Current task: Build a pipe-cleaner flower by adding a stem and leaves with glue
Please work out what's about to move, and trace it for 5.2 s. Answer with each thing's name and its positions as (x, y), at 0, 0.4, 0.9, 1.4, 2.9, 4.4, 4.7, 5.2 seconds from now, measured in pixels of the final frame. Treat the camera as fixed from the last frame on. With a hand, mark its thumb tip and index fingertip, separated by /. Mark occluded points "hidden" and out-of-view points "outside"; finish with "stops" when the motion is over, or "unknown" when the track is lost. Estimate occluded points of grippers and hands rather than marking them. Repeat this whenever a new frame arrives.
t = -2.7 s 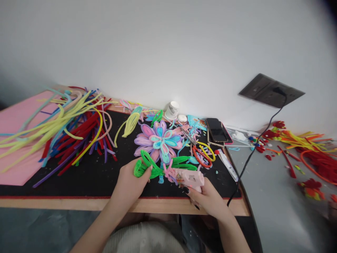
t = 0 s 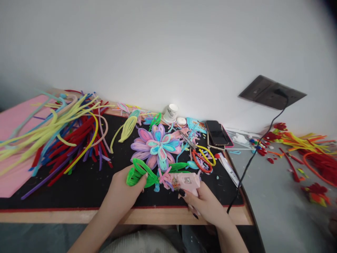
pink hot glue gun: (185, 182) (184, 182) (186, 182) (188, 182) (193, 182) (277, 183) (272, 182) (195, 189)
left hand: (147, 174)/(144, 179) (147, 174)/(142, 180) (147, 173)/(142, 180) (147, 173)/(143, 180) (148, 174)/(145, 177) (122, 181)/(130, 166) (138, 193)/(156, 185) (129, 183)/(142, 171)
right hand: (181, 194)/(185, 196) (180, 192)/(187, 198) (182, 194)/(185, 196) (182, 193)/(185, 195) (188, 188)/(189, 192) (259, 194)/(252, 183) (256, 194)/(248, 183) (193, 202)/(193, 202)

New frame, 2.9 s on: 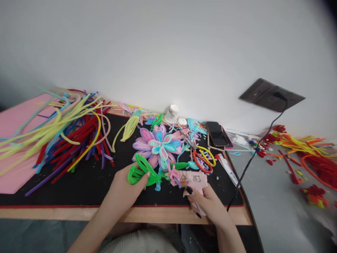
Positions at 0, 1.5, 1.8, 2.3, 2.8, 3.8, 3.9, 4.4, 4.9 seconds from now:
pink hot glue gun: (193, 181) (276, 184) (271, 183) (195, 188) (188, 182) (188, 187) (189, 187) (191, 185) (191, 184)
left hand: (149, 173)/(147, 176) (125, 179)/(133, 164) (139, 192)/(157, 184) (131, 182)/(143, 170) (133, 179)/(136, 159) stops
right hand: (188, 187)/(189, 191) (259, 194)/(252, 183) (255, 194)/(248, 184) (193, 201)/(194, 201) (186, 193)/(191, 201) (187, 197)/(193, 205) stops

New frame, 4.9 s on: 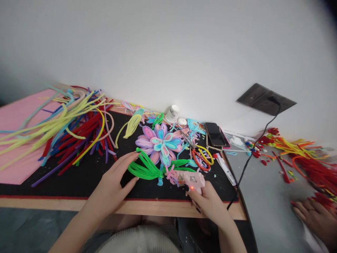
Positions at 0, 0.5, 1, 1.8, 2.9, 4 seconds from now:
pink hot glue gun: (191, 180) (191, 180) (190, 179) (188, 176) (185, 184) (190, 183)
right hand: (188, 190)/(194, 200) (187, 189)/(192, 199) (187, 189)/(191, 198) (185, 183)/(188, 195) (187, 194)/(191, 201) (189, 193)/(196, 201)

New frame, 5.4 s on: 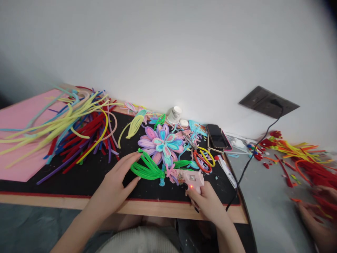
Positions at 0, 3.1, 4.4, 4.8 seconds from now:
pink hot glue gun: (191, 179) (265, 182) stops
yellow pipe-cleaner leaf: (135, 126) (125, 110) (161, 126) (163, 132)
light blue pipe-cleaner leaf: (142, 114) (138, 116) (185, 138) (187, 141)
left hand: (137, 174)/(141, 156) (130, 110)/(128, 110) (175, 146)/(169, 142) (177, 156)/(174, 151)
right hand: (187, 188)/(190, 199) (150, 110)/(151, 104) (191, 134)/(191, 134) (191, 138)/(188, 133)

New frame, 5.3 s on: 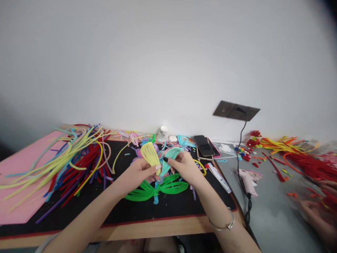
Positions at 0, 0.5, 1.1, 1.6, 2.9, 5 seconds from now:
yellow pipe-cleaner leaf: (151, 155) (141, 157) (143, 170) (143, 182) (135, 181) hidden
light blue pipe-cleaner leaf: (170, 158) (200, 165) (192, 169) stops
scissors with red and yellow handles: (199, 167) (199, 167) (199, 167) (199, 167) (193, 169) (202, 182)
left hand: (161, 168)/(160, 172) (153, 172)/(151, 174) (163, 177)/(161, 177) (163, 179)/(162, 185) (158, 175)/(154, 189) unknown
right hand: (166, 159)/(170, 165) (200, 167)/(199, 166) (167, 186)/(170, 191) (167, 177)/(167, 190) (195, 168)/(195, 165) (192, 178)/(190, 191)

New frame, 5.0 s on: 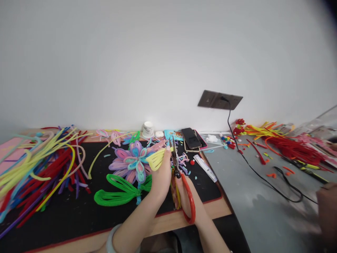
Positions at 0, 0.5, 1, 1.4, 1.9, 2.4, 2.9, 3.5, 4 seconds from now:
yellow pipe-cleaner leaf: hidden (149, 157) (101, 164) (124, 156) (134, 149) (142, 146) (141, 144) (144, 138) (145, 130)
light blue pipe-cleaner leaf: (173, 164) (173, 164) (173, 164) (155, 163) (164, 153) (155, 167) (144, 160) (150, 152) (153, 143)
scissors with red and yellow handles: (179, 177) (188, 173) (185, 172) (186, 177) (186, 177) (186, 177) (187, 171) (204, 160) hidden
right hand: (174, 173)/(173, 186) (180, 170)/(185, 182) (186, 163)/(186, 167) (172, 168)/(172, 171) (175, 158)/(177, 158) (174, 164)/(172, 165) (193, 176)/(192, 170) (194, 162)/(200, 166) unknown

